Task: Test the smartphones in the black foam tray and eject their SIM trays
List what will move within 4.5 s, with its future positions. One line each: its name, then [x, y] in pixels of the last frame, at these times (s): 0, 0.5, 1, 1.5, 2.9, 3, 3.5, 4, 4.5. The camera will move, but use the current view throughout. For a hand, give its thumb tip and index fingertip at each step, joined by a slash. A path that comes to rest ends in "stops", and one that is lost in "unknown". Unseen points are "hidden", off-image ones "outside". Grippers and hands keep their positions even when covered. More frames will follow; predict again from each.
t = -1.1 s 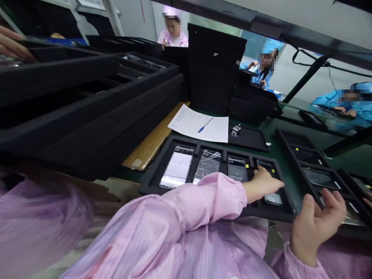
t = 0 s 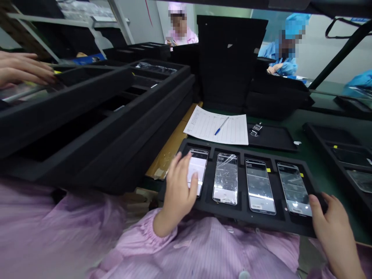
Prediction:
left hand: [195, 174]/[193, 155] [186, 164]/[187, 154] [188, 161]/[183, 151] [188, 161]/[181, 151] [185, 162]/[187, 156] stops
right hand: [311, 198]/[321, 191] [298, 185]/[310, 176] [300, 184]/[305, 176] [297, 184]/[304, 173] [309, 196]/[305, 185] [308, 195]/[304, 185] [306, 195]/[304, 185] [309, 198]/[305, 184] [303, 197]/[298, 185]

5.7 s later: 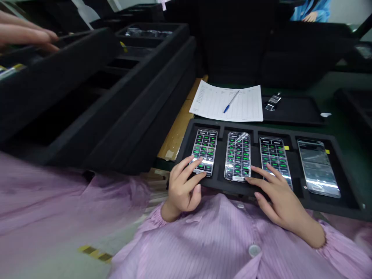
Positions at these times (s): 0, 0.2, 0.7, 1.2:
left hand: [197, 185]/[207, 175] [202, 184]/[209, 175] [194, 170]/[206, 157] [194, 155]/[203, 145]
right hand: [256, 194]/[246, 182] [273, 195]/[262, 181] [308, 197]/[295, 188] [325, 188]/[315, 174]

